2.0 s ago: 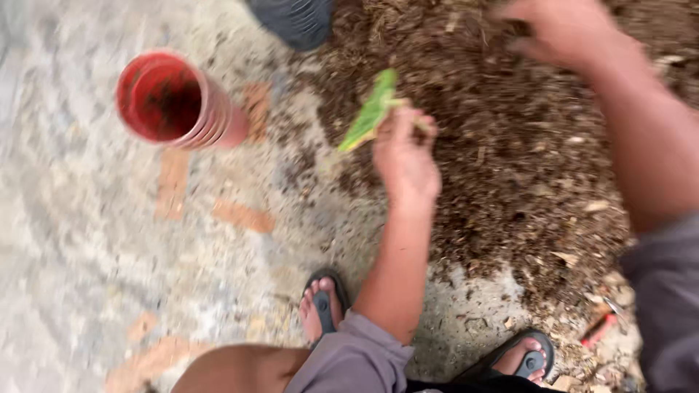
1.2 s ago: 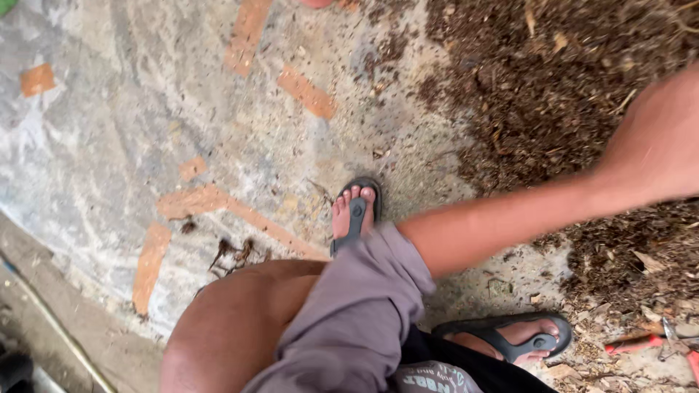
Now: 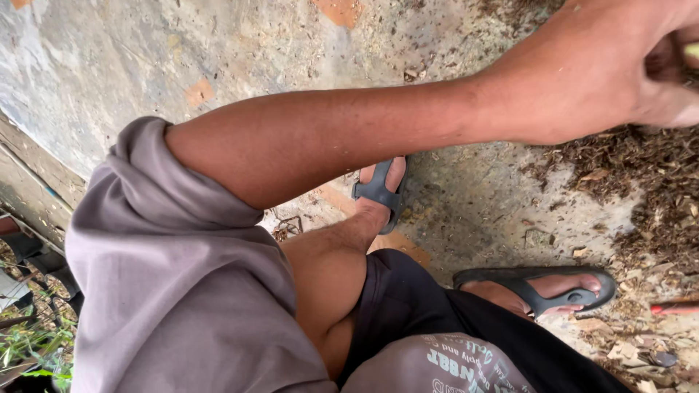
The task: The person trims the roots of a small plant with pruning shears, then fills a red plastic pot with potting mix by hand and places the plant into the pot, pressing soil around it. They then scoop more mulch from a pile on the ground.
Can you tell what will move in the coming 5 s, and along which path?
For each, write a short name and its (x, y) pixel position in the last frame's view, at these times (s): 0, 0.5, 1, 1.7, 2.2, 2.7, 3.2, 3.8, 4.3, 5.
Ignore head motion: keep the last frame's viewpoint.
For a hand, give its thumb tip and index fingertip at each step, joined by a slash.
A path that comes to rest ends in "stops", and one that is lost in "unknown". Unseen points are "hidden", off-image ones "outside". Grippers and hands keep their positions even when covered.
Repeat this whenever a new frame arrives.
yellowing green leaf: (691, 51) outside hidden hidden hidden hidden hidden hidden hidden hidden
left hand: outside (653, 143)/(642, 142) (538, 178)/(543, 175) (508, 122)/(513, 121) (551, 191)/(551, 189) outside outside unknown
right hand: (694, 35)/(650, 9) outside outside outside outside outside outside outside outside outside

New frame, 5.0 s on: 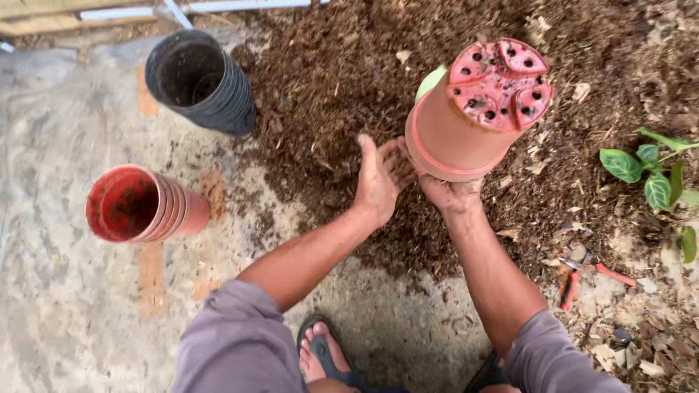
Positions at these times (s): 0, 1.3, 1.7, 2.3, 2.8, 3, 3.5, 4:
terracotta-colored plastic pot: (476, 111) (485, 109) (473, 57) (414, 66) (632, 81) (446, 136) (438, 160) (420, 170)
small plant with one large pale green leaf: (429, 85) (557, 53) (621, 59) (544, 25) stops
left hand: (361, 141)/(397, 144) (494, 157)/(441, 47) (463, 91)/(384, 20) (422, 93)/(367, 32) (315, 77)/(354, 66) (339, 95)/(366, 83) (331, 101)/(358, 89) (357, 114)/(350, 115)
right hand: (474, 126)/(441, 115) (521, 106)/(496, 81) (569, 76)/(542, 54) (514, 87)/(540, 68) (559, 66)/(530, 41) (442, 114)/(429, 108) (433, 131)/(426, 121) (413, 147)/(411, 136)

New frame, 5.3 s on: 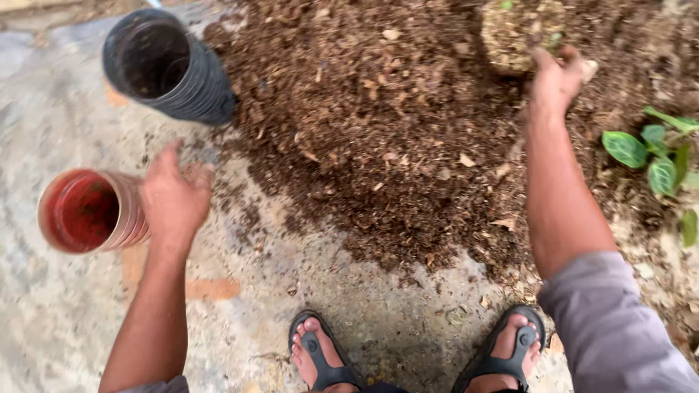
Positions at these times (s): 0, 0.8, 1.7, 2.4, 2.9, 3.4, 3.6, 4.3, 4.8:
small plant with one large pale green leaf: (524, 27) (493, 1) outside outside outside (470, 39) (474, 51) (381, 64) (412, 55)
left hand: (207, 169)/(177, 141) (406, 134)/(402, 115) (439, 71)/(430, 47) (421, 41)/(423, 37) (403, 43)/(407, 39) (408, 62)/(411, 56) (407, 65)/(410, 57) (387, 53)/(389, 52) (398, 52)/(398, 51)
right hand: (535, 54)/(568, 43) (466, 56)/(482, 27) (462, 55)/(471, 22) (454, 73)/(453, 66) (455, 65)/(454, 47) (437, 86)/(436, 61) (436, 87)/(438, 54) (481, 93)/(486, 53) (489, 87)/(479, 52)

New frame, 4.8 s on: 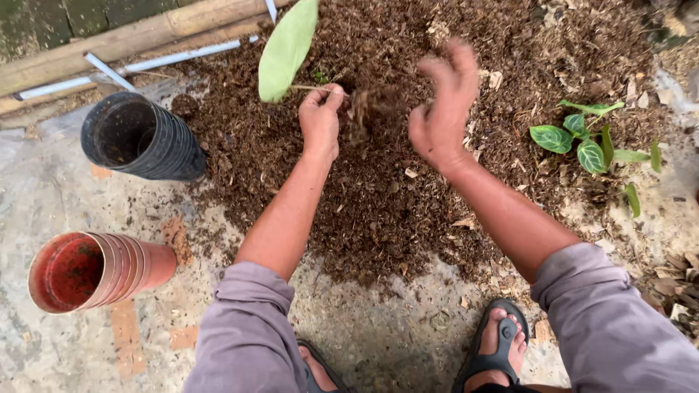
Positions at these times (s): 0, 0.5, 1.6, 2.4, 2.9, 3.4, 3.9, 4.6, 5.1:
small plant with one large pale green leaf: (295, 84) (298, 88) (306, 27) (338, 114) (343, 132) (350, 136) (350, 146) (353, 143) (365, 140)
left hand: (340, 88)/(340, 88) (340, 88)/(341, 90) (365, 46)/(367, 44) (387, 113)/(379, 109) (379, 124)/(373, 111) (387, 139)/(379, 118) (401, 154)/(398, 137) (418, 165)/(414, 154) (424, 173)/(421, 163)
right hand: (419, 104)/(401, 77) (421, 106)/(406, 81) (456, 76)/(462, 61) (448, 146)/(445, 129) (427, 171)/(425, 168) (451, 144)/(449, 138) (436, 164)/(440, 150) (462, 150)/(461, 121) (466, 141)/(461, 134)

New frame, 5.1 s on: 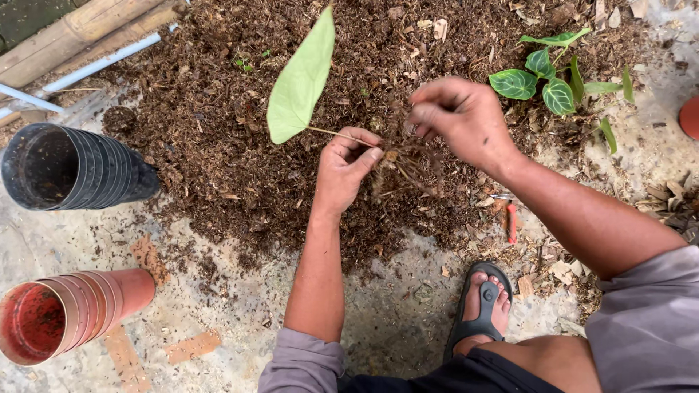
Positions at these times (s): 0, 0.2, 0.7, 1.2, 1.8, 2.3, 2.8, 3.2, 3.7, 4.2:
small plant with one large pale green leaf: (310, 127) (292, 132) (298, 125) (310, 140) (306, 153) (302, 153) (308, 154) (276, 122) (268, 101) (294, 101)
left hand: (380, 151)/(375, 141) (365, 143)/(359, 132) (358, 138)/(349, 124) (358, 133)/(355, 126) (359, 135)/(352, 131) (345, 132)/(341, 129) (342, 131)/(339, 126) (344, 134)/(333, 112) (331, 152)/(325, 136) (358, 146)/(356, 137)
right hand: (416, 110)/(410, 102) (420, 126)/(415, 112) (440, 122)/(432, 118) (407, 142)/(405, 132) (400, 158)/(404, 143) (411, 161)/(412, 136) (414, 128)/(419, 118) (408, 145)/(400, 140) (394, 168)/(393, 159) (397, 171)/(397, 133)

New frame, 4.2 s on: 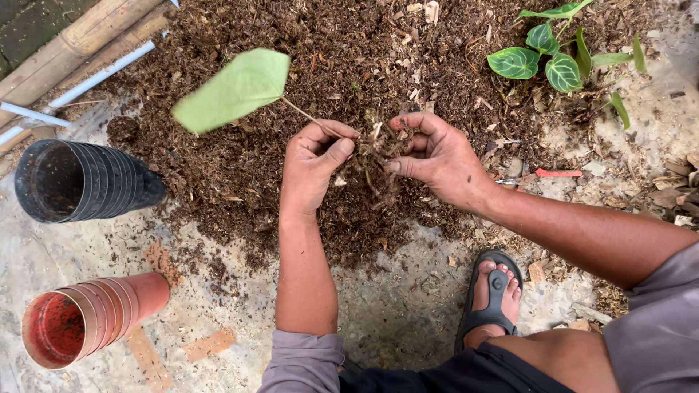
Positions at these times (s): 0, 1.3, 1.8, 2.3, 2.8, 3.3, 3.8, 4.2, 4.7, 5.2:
small plant with one large pale green leaf: (284, 99) (261, 115) (261, 115) (272, 114) (282, 108) (289, 106) (304, 100) (312, 100) (301, 110) (303, 115)
red-handled pruning shears: (529, 179) (515, 195) (540, 194) (501, 193) (471, 174) (471, 176) (461, 181) (453, 181) (444, 176) (442, 185)
left hand: (351, 141)/(349, 131) (343, 128)/(338, 123) (344, 127)/(338, 120) (353, 127)/(348, 122) (360, 130)/(354, 121) (364, 134)/(362, 126) (371, 136)/(368, 127) (377, 135)/(373, 129) (371, 129)/(368, 126) (362, 131)/(361, 124)
right hand: (394, 164)/(392, 125) (500, 181)/(518, 165) (546, 213)/(559, 216) (495, 201)/(502, 177) (482, 195)/(465, 159) (489, 193)/(471, 164) (479, 193)/(463, 165) (476, 193)/(460, 163) (462, 194)/(444, 163) (460, 203)/(446, 178)

